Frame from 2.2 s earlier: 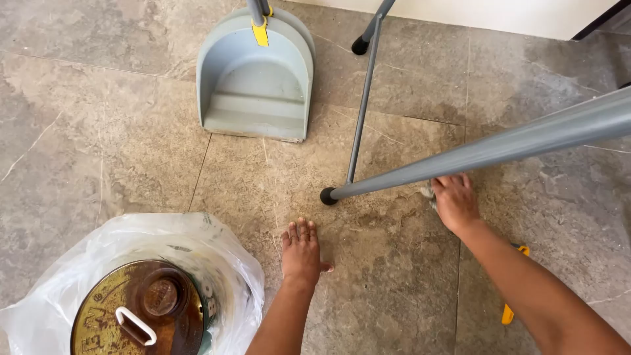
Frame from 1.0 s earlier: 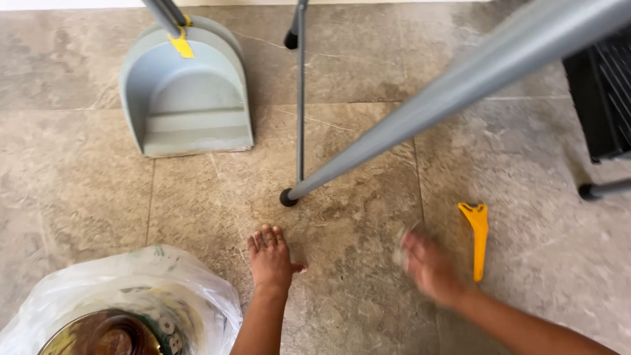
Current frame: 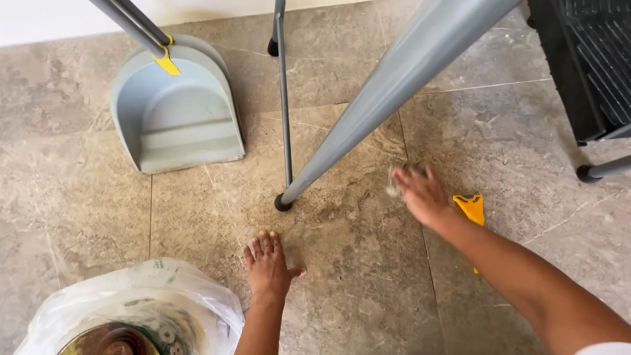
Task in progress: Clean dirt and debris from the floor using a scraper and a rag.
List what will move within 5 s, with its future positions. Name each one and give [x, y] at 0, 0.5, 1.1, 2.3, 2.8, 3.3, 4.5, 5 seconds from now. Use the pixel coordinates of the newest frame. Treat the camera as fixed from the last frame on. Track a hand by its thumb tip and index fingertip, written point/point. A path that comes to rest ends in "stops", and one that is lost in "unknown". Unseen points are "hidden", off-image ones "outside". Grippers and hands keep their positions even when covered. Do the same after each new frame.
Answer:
gray frayed rag: [395, 181] [394, 180] [399, 190] [457, 166] [470, 248] [461, 248] [510, 248] [553, 229]
left hand: [305, 274]/[272, 231] [306, 270]/[272, 229] [306, 276]/[271, 232] [324, 281]/[289, 241] [362, 231]/[332, 217] [492, 190]/[460, 163] [335, 294]/[326, 265] [381, 300]/[361, 261]
right hand: [414, 191]/[390, 179] [404, 192]/[395, 180] [409, 198]/[397, 184] [470, 172]/[457, 151] [479, 249]/[472, 232] [484, 253]/[481, 243] [544, 237]/[540, 234] [557, 243]/[559, 221]

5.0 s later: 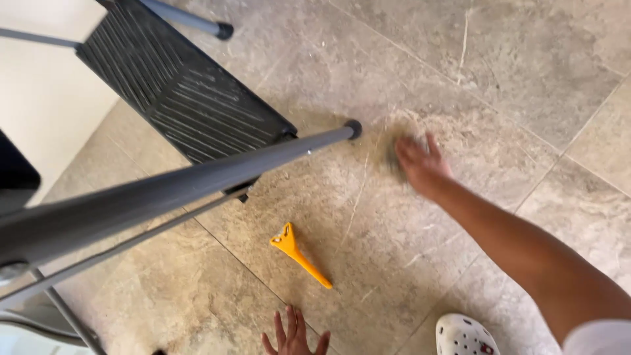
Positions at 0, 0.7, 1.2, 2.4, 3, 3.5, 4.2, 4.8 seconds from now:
gray frayed rag: [396, 156] [440, 167] [435, 145] [411, 184] [417, 205] stops
yellow scraper: [298, 253] [298, 253] [298, 253] [298, 253] [307, 242] [436, 174] [418, 141] [419, 154]
left hand: [326, 334]/[294, 312] [329, 331]/[299, 306] [335, 337]/[303, 309] [337, 327]/[305, 299] stops
right hand: [412, 161]/[395, 143] [453, 181]/[443, 157] [451, 152]/[442, 130] [426, 195]/[412, 181] [314, 258]/[303, 222] [435, 188]/[433, 172] [424, 153]/[418, 137] [414, 161]/[417, 153]

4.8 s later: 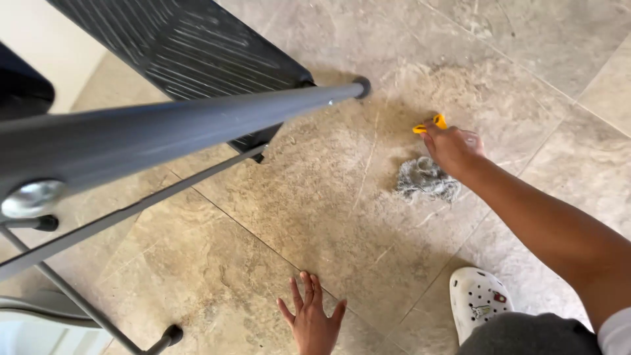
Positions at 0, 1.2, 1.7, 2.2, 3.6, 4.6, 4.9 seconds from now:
gray frayed rag: [425, 178] [425, 178] [425, 178] [425, 178] [425, 178] [408, 122] [408, 133]
yellow scraper: [433, 126] [433, 133] [425, 145] [419, 135] [324, 118] [462, 105] [462, 105]
right hand: [424, 135]/[426, 126] [423, 144]/[431, 121] [420, 155]/[422, 136] [418, 141]/[425, 129] [359, 129]/[370, 122] [424, 134]/[408, 113] [422, 142]/[410, 121]

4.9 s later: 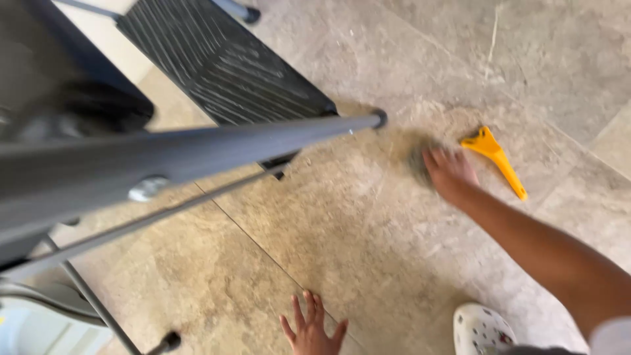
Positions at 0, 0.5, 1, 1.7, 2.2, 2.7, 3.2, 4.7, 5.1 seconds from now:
gray frayed rag: [423, 163] [419, 152] [421, 192] [367, 151] [390, 151] [401, 141] [350, 177] [421, 189] [421, 179]
yellow scraper: [495, 157] [495, 157] [495, 157] [495, 157] [495, 157] [495, 157] [495, 157] [495, 157] [555, 121]
gray step ladder with black steps: [197, 153] [197, 153] [197, 153] [197, 153] [197, 153] [197, 153] [197, 153] [197, 153] [214, 117]
left hand: [345, 325]/[313, 298] [344, 319]/[312, 297] [344, 321]/[313, 296] [344, 327]/[314, 302] [342, 332]/[315, 302] [347, 330]/[314, 303] [332, 335]/[321, 311] [350, 249]/[317, 228] [321, 80]/[330, 107]
right hand: [438, 174]/[427, 152] [437, 162]/[424, 151] [440, 196]/[425, 177] [382, 157]/[374, 137] [400, 154]/[392, 134] [414, 144]/[412, 129] [368, 179]/[346, 161] [437, 199]/[432, 174] [495, 156]/[500, 127]

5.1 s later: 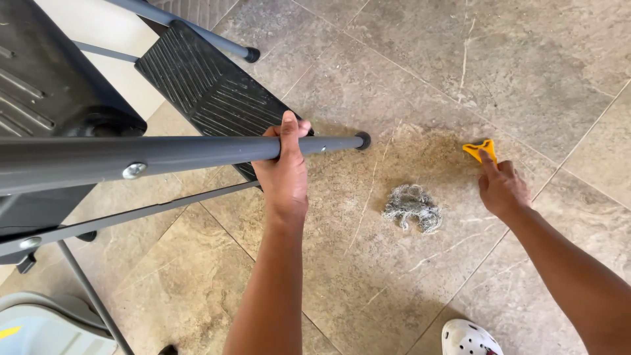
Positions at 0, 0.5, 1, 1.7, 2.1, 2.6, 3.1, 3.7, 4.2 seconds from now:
gray frayed rag: [412, 207] [412, 207] [412, 207] [412, 207] [412, 207] [412, 207] [412, 207] [412, 207] [411, 187]
yellow scraper: [484, 156] [455, 149] [342, 128] [329, 120] [363, 124] [369, 126] [390, 149] [483, 191] [348, 276]
gray step ladder with black steps: [187, 152] [233, 169] [238, 160] [241, 152] [239, 155] [245, 157] [244, 157] [224, 147] [224, 147]
left hand: [293, 115]/[301, 137] [292, 195]/[303, 217] [290, 184]/[296, 206] [287, 185]/[288, 204] [289, 182]/[291, 203] [294, 180]/[296, 201] [292, 183]/[298, 201] [338, 227]/[304, 219] [358, 287]/[351, 285]
right hand: [480, 179]/[486, 151] [456, 165]/[453, 147] [349, 144]/[348, 138] [340, 140]/[335, 129] [372, 140]/[365, 130] [376, 139]/[368, 131] [398, 166]/[385, 153] [473, 182]/[476, 168] [428, 191]/[436, 167]

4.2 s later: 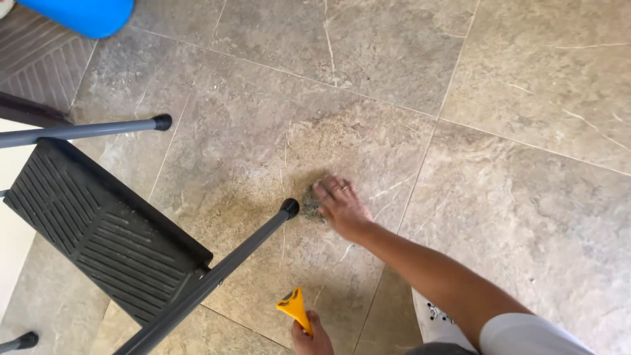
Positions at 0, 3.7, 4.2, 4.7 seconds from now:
gray frayed rag: [314, 200] hidden [336, 199] outside
yellow scraper: [297, 310] [355, 242] stops
left hand: [314, 310]/[309, 310] [330, 309]/[310, 304] outside outside

